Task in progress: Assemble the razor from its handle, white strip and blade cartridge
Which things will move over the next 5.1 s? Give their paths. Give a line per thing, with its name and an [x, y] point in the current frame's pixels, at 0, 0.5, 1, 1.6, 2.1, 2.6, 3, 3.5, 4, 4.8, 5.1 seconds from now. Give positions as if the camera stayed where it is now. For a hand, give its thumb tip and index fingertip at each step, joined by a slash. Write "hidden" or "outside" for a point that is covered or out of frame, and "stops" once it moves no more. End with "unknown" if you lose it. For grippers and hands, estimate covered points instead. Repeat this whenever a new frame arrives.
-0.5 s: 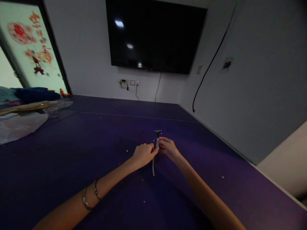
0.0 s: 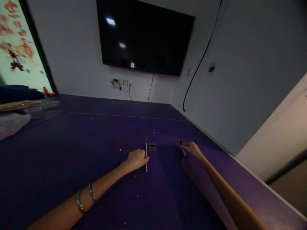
long curved white strip: [146, 157] [146, 157] [154, 152] [179, 148] [192, 154] [193, 154] [190, 152] stops
dark blade cartridge pack: [153, 146] [153, 146] [153, 146] [153, 146] [152, 146] [152, 146] [165, 152] [187, 147] [198, 152] stops
left hand: [149, 157]/[143, 160] [147, 158]/[144, 159] [153, 154]/[150, 157] [156, 151]/[154, 149] [150, 150]/[150, 141] [151, 149]/[151, 142] [164, 157]/[164, 146] [156, 156]/[155, 144] [147, 153]/[146, 146] [147, 151]/[146, 146] [135, 145]/[136, 141]
right hand: [182, 147]/[182, 149] [184, 150]/[183, 152] [161, 147]/[161, 144] [178, 142]/[176, 141] [190, 150]/[188, 151] [190, 148]/[188, 148] [171, 162]/[166, 145] [188, 152]/[184, 143] [200, 155]/[195, 148] [192, 147]/[189, 142] [176, 144]/[173, 140]

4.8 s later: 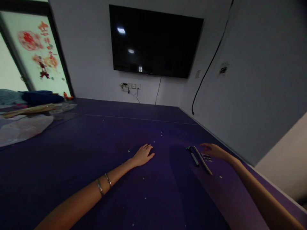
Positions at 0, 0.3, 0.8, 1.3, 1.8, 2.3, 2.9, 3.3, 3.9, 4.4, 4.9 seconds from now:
grey and black razor handle: [194, 157] [194, 157] [194, 157] [194, 157] [194, 157] [194, 157] [193, 156] [193, 156] [175, 146] [160, 149] [146, 147]
left hand: [154, 154]/[153, 149] [143, 147]/[143, 143] [124, 147]/[124, 143] [124, 149]/[123, 144] [123, 149]/[123, 144] [123, 149]/[122, 144] [123, 148]/[122, 143] [123, 148]/[122, 143] [156, 147]/[157, 149] [164, 147]/[161, 155] [147, 144]/[146, 146]
right hand: [202, 152]/[199, 147] [184, 148]/[181, 144] [171, 160]/[168, 154] [171, 161]/[169, 154] [171, 161]/[169, 154] [175, 156]/[172, 151] [195, 159]/[195, 161] [196, 162]/[196, 163] [179, 153]/[177, 154] [164, 157]/[162, 156] [189, 155]/[186, 158]

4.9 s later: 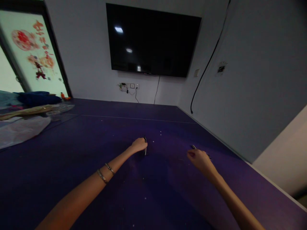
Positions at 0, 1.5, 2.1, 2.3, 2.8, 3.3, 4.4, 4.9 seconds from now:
long curved white strip: [195, 148] [168, 150] [153, 151] stops
dark blade cartridge pack: [206, 156] [206, 156] [206, 156] [206, 156] [206, 156] [206, 154] [161, 147] [161, 147]
left hand: [147, 144]/[146, 146] [146, 148]/[143, 150] [148, 148]/[145, 151] [146, 144]/[144, 149] [132, 138]/[131, 144] [134, 140]/[131, 146] stops
right hand: [189, 154]/[186, 156] [166, 152]/[169, 156] [151, 151]/[155, 152] [153, 149]/[157, 152] [205, 154]/[199, 148] [211, 158]/[204, 154] [163, 150]/[160, 142] [163, 150]/[160, 142]

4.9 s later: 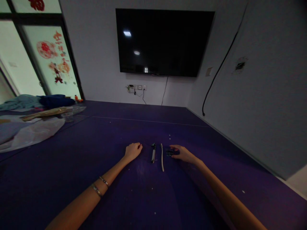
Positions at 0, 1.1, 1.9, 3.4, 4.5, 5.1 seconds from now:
grey and black razor handle: [153, 154] [153, 154] [153, 154] [154, 155] [140, 146] [138, 146]
left hand: [142, 145]/[140, 149] [134, 144]/[134, 141] [133, 146]/[132, 142] [158, 150]/[154, 149] [143, 139]/[144, 145] [142, 138]/[139, 146]
right hand: [173, 156]/[169, 147] [190, 157]/[188, 153] stops

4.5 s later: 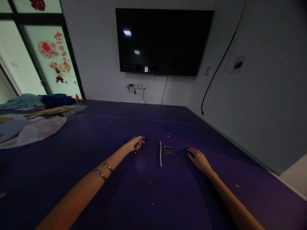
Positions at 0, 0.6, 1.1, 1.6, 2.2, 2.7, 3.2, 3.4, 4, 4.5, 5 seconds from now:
grey and black razor handle: [139, 144] [137, 143] [137, 144] [137, 143] [138, 141] [140, 135] [147, 136] [149, 137] [148, 138] [152, 138] [155, 141]
long curved white strip: [161, 154] [161, 154] [161, 154] [161, 154] [161, 154] [161, 154] [161, 154] [161, 154] [161, 154] [161, 154] [172, 133]
left hand: [142, 137]/[143, 142] [142, 136]/[138, 144] [142, 136]/[139, 144] [140, 137]/[138, 144] [140, 136]/[138, 142] [141, 130]/[142, 136] [149, 131]/[151, 135] [150, 132]/[152, 136] [151, 134]/[153, 138] [154, 135]/[156, 139] [160, 141]/[155, 139]
right hand: [188, 154]/[186, 150] [188, 154]/[186, 150] [188, 153]/[186, 150] [188, 154]/[186, 150] [188, 153]/[186, 150] [188, 154]/[186, 150] [188, 154]/[186, 150] [188, 154]/[186, 150] [168, 154]/[168, 158] [161, 153]/[163, 157] [177, 137]/[175, 138]

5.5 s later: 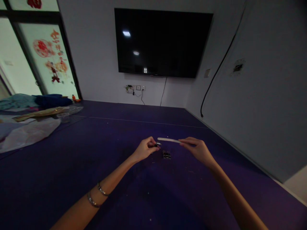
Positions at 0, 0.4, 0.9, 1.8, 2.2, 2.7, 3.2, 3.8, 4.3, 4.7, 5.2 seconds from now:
long curved white strip: [174, 141] [173, 144] [173, 142] [172, 143] [173, 144] [174, 145] [173, 148] [174, 148] stops
right hand: [181, 144]/[177, 141] [180, 145]/[177, 143] [181, 146]/[177, 144] [180, 147]/[177, 145] [181, 148]/[178, 145] stops

